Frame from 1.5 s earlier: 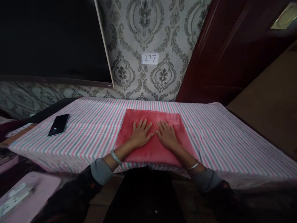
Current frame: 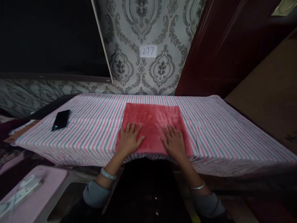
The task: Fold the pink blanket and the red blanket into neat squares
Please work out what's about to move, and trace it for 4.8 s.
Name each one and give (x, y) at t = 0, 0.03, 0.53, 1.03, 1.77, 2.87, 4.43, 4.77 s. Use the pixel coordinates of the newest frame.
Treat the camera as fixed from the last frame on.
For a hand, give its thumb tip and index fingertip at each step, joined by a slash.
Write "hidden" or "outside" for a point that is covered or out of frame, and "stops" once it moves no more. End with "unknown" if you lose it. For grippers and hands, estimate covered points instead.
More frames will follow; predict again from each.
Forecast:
left hand: (143, 136)/(140, 126) (143, 136)/(140, 126) (157, 140)/(155, 130) (156, 140)/(155, 131) (153, 121)/(154, 118) (152, 114)/(150, 108) (133, 108)/(130, 111) (131, 96)/(129, 98)
right hand: (162, 137)/(163, 128) (162, 137)/(163, 128) (159, 139)/(157, 131) (160, 139)/(157, 132) (160, 120)/(158, 115) (154, 113)/(154, 108) (173, 112)/(173, 113) (177, 101)/(177, 102)

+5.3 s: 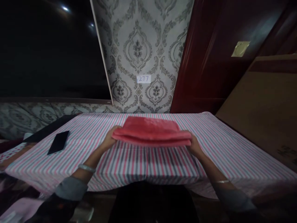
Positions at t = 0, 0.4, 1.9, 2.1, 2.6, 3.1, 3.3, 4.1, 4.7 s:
red plush blanket: (151, 131) (151, 140) stops
left hand: (123, 135)/(122, 132) (131, 133)/(132, 127) (152, 150)/(152, 140) (152, 150)/(152, 140) (138, 147)/(138, 138) (132, 148)/(133, 141) (132, 149)/(134, 143) (154, 166)/(157, 153) (141, 156)/(142, 147)
right hand: (180, 137)/(178, 136) (173, 132)/(171, 126) (156, 148)/(157, 139) (157, 148)/(156, 139) (169, 151)/(167, 143) (174, 154)/(171, 146) (174, 153)/(171, 147) (150, 130)/(149, 124) (137, 135)/(134, 129)

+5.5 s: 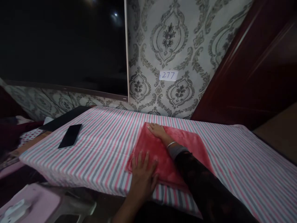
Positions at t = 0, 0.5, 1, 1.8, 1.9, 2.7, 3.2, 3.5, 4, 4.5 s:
left hand: (154, 172)/(157, 160) (156, 172)/(157, 159) (157, 169)/(157, 157) (159, 169)/(160, 158) (157, 164)/(159, 155) (157, 138)/(157, 129) (157, 130)/(155, 124) (178, 154)/(179, 144) (179, 135)/(175, 130) (197, 152)/(199, 143)
right hand: (148, 127)/(147, 123) (167, 159)/(166, 146) (170, 162)/(168, 148) (185, 167)/(182, 155) (175, 168)/(170, 156) (147, 174)/(143, 159) (148, 173)/(143, 159) (161, 181)/(156, 164) (160, 184)/(157, 163) (182, 178)/(177, 162)

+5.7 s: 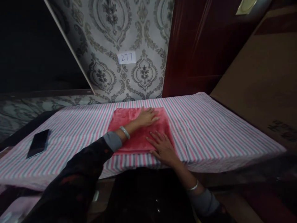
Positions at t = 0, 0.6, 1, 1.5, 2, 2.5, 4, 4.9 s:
left hand: (158, 118)/(158, 112) (125, 137)/(123, 127) (124, 137)/(122, 128) (139, 154)/(137, 140) (136, 155)/(134, 140) (105, 150)/(106, 148) (109, 153)/(110, 151) (107, 147)/(110, 146)
right hand: (149, 151)/(145, 138) (157, 137)/(157, 128) (158, 137)/(157, 129) (140, 151)/(138, 140) (142, 152)/(140, 140) (173, 149)/(176, 141) (173, 148)/(176, 147) (172, 146)/(174, 148)

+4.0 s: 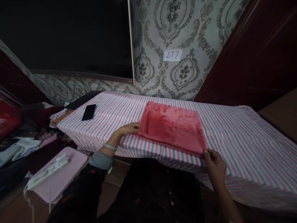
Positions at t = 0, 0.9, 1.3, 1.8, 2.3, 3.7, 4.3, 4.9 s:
red plush blanket: (172, 126) (171, 125) (170, 125) (170, 124) (170, 124) (171, 125) (177, 116) (170, 128)
left hand: (143, 133)/(143, 133) (142, 128)/(143, 128) (140, 127)/(141, 128) (135, 126)/(137, 124) (152, 127)/(149, 117) (139, 131)/(145, 123) (146, 81)/(147, 77) (165, 112)/(161, 106)
right hand: (204, 150)/(204, 151) (205, 147)/(204, 151) (206, 148)/(205, 153) (209, 149)/(208, 148) (181, 135)/(184, 126) (200, 149)/(196, 140) (223, 91)/(221, 92) (179, 114)/(180, 109)

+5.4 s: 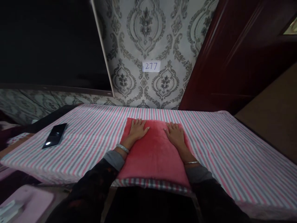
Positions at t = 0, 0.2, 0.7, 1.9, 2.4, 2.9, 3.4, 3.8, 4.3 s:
right hand: (165, 128)/(166, 123) (165, 128)/(167, 123) (168, 127)/(167, 122) (164, 143)/(167, 134) (191, 147)/(190, 140) (169, 136)/(167, 128) stops

